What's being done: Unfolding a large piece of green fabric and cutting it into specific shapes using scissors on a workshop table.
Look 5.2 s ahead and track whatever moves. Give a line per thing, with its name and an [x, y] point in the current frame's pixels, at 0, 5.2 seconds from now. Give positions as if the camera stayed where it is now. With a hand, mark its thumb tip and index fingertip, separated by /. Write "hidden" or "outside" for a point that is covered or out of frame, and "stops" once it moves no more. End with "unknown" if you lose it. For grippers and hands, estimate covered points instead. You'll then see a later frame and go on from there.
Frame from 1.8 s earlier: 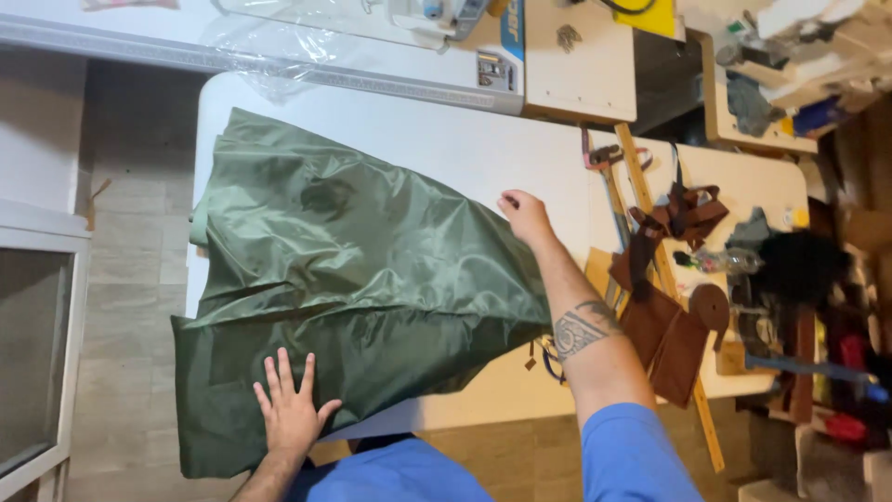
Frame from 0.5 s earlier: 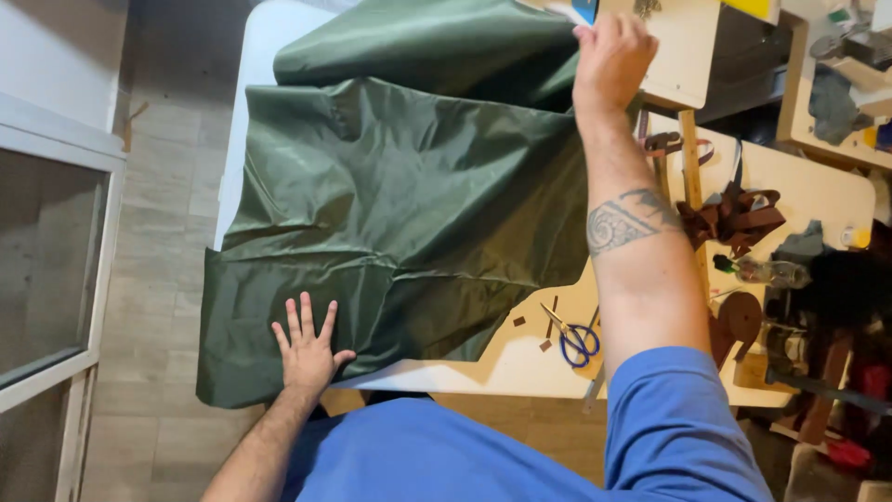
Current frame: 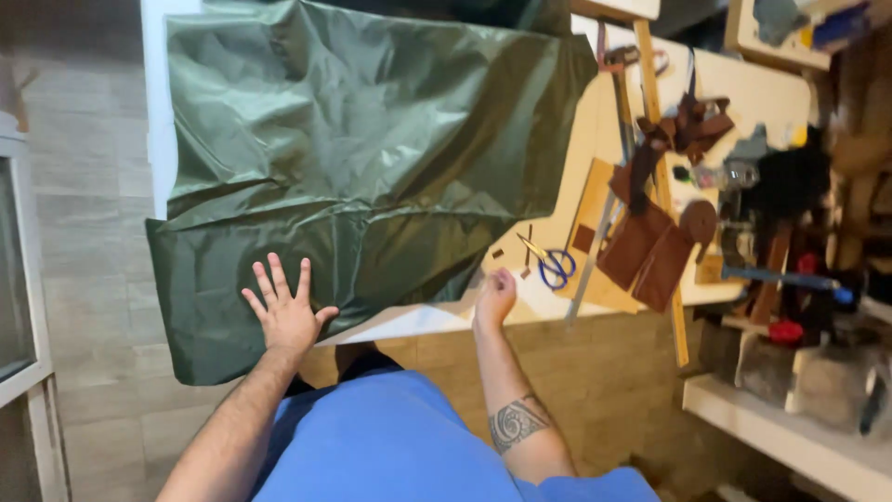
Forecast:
left hand: [335, 313]/[307, 261] [394, 322]/[423, 292]
right hand: [493, 266]/[497, 266] outside

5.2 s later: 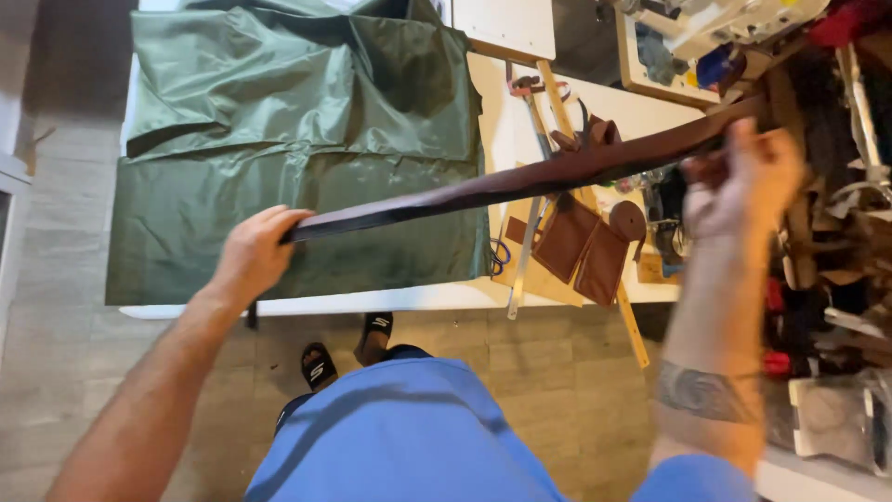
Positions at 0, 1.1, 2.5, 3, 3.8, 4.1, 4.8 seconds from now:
brown leather strip with black zipper: [523, 181] [333, 282] [345, 278] stops
blue-handled scissors: [498, 257] [498, 257] [498, 257] [498, 257] [513, 267] [519, 272] [489, 339]
left hand: [286, 245]/[312, 216] [174, 307]/[173, 265] [372, 357]/[382, 324] [470, 310]/[471, 283] [455, 340]/[455, 320] [426, 311]/[408, 307] [433, 297]/[440, 277]
right hand: [745, 122]/[773, 129] [467, 285]/[470, 284] [540, 376]/[537, 375] [564, 338]/[562, 338] [499, 263]/[493, 244] [527, 288]/[524, 269] [478, 354]/[483, 340]

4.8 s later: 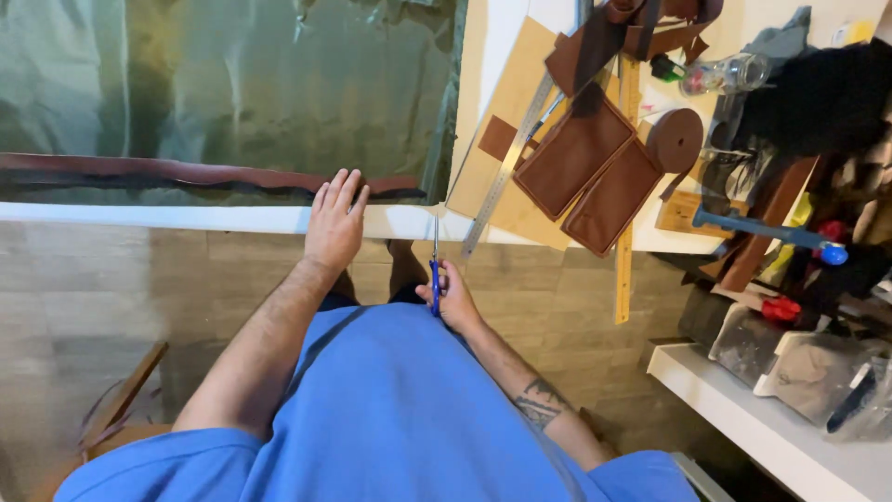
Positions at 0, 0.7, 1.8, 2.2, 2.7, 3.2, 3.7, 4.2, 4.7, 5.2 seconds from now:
brown leather strip with black zipper: [188, 176] [188, 176] [188, 176] [188, 176] [188, 176] [230, 177] stops
blue-handled scissors: [435, 271] [425, 264] [431, 250] [436, 247] [441, 245] [433, 266] [433, 259] [432, 250] stops
left hand: [360, 213]/[369, 189] [397, 194]/[393, 199] [397, 212]/[402, 206] [416, 215]/[422, 216] [406, 191]/[407, 209] [405, 190]/[402, 207] stops
right hand: [415, 289]/[432, 265] [413, 263]/[418, 257] [418, 244]/[419, 246] [421, 242]/[419, 247] [428, 247]/[423, 246] [417, 266]/[420, 264] [419, 260]/[418, 255] [422, 247]/[417, 249] [416, 240]/[416, 251] [419, 240]/[420, 258]

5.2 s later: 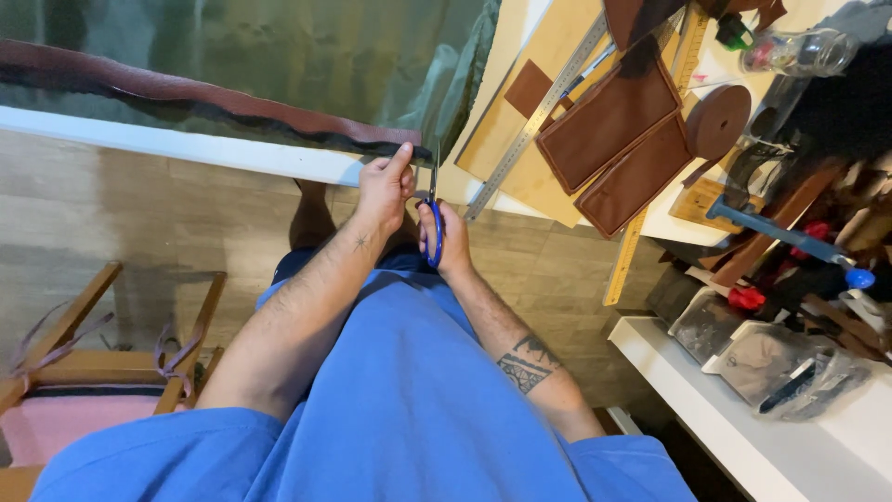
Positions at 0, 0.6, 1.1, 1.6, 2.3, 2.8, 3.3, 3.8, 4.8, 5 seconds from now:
brown leather strip with black zipper: [188, 95] [186, 92] [118, 82] [180, 98] [191, 102] [207, 104] [205, 109] [197, 113] [190, 128] [191, 129]
blue-handled scissors: [432, 209] [436, 194] [475, 196] [506, 170] [479, 137] [483, 135] [472, 134] [456, 134] [428, 133] [428, 134]
left hand: [409, 143]/[400, 166] [410, 145]/[400, 170] [421, 140]/[417, 172] [418, 143]/[411, 170] [419, 146]/[412, 177] [417, 146]/[411, 181] [418, 150]/[408, 181] [418, 150]/[410, 182] stops
right hand: [421, 204]/[419, 223] [422, 189]/[423, 208] [462, 203]/[464, 212] [496, 179]/[508, 190] [475, 150]/[486, 158] [475, 151]/[479, 148] [466, 150]/[471, 147] [450, 154]/[457, 147] [423, 153]/[430, 145] [420, 154]/[428, 143]

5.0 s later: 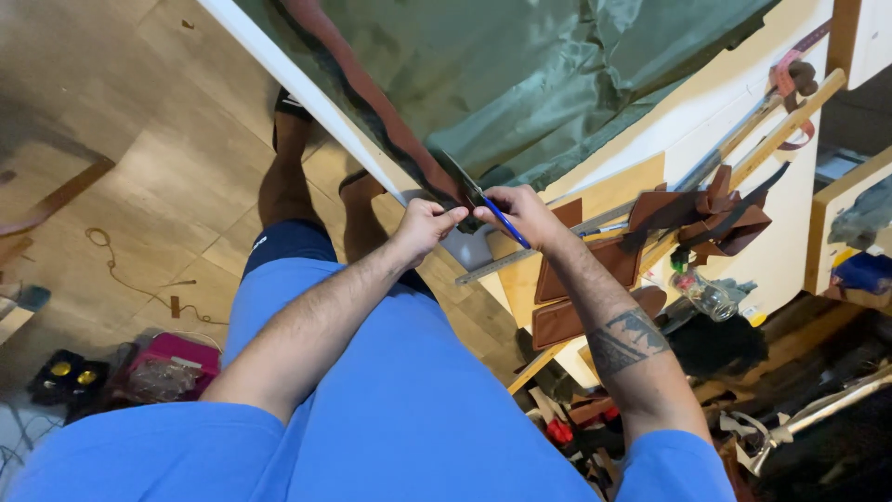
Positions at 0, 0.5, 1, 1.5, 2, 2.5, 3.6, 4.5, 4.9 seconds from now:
brown leather strip with black zipper: [360, 86] [360, 86] [363, 83] [362, 72] [359, 63] [355, 36] [373, 10] outside [645, 196]
blue-handled scissors: [488, 202] [479, 196] [470, 184] [456, 165] [441, 140] [393, 69] outside [511, 317] [475, 321]
left hand: [466, 209]/[448, 229] [467, 211]/[452, 230] [467, 214]/[453, 230] [473, 210]/[464, 222] [474, 212]/[462, 225] [479, 211]/[467, 228] [485, 210]/[471, 230] [394, 106]/[399, 110] [602, 267]/[655, 265]
right hand: [474, 213]/[479, 207] [467, 206]/[472, 202] [456, 193]/[463, 191] [445, 177]/[450, 174] [426, 145]/[432, 143] [380, 73]/[389, 81] outside [496, 308]/[497, 322] [465, 324]/[461, 328]

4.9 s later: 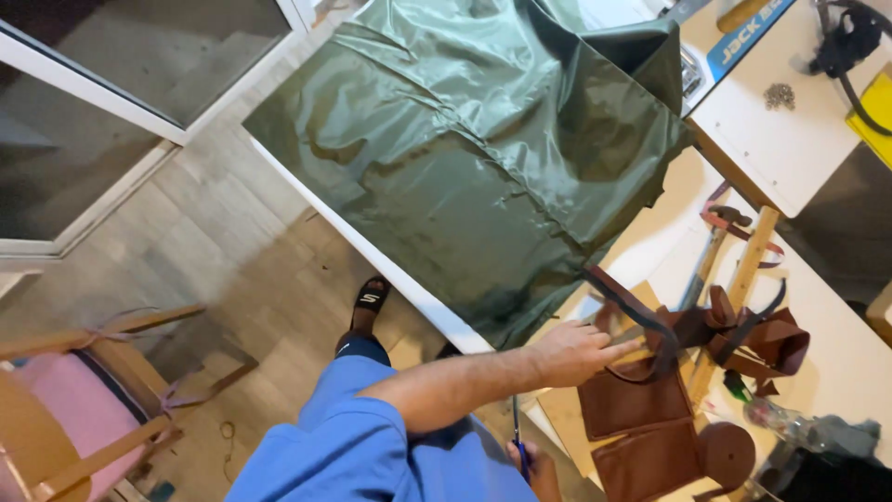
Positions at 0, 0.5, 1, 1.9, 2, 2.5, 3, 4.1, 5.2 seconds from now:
green satin fabric: [481, 160] [481, 160] [444, 170] [414, 192] [416, 192] [413, 191] [414, 186] [425, 168] [438, 142]
blue-handled scissors: [519, 443] [401, 329] [250, 234] [249, 171] [255, 164] [260, 149] [275, 141] [299, 126] [393, 326]
left hand: [588, 348]/[627, 337] [249, 137]/[225, 142] [274, 146]/[259, 118] [271, 151]/[264, 124] [271, 151]/[265, 124] [270, 150]/[264, 124] [270, 153]/[265, 126] [273, 157]/[269, 130] [320, 202]/[340, 198]
right hand: [508, 443]/[508, 454] [388, 318]/[386, 327] [239, 224]/[238, 229] [241, 158]/[234, 167] [248, 152]/[236, 164] [256, 136]/[242, 148] [271, 129]/[256, 143] [294, 113]/[281, 130] [388, 313]/[388, 318]

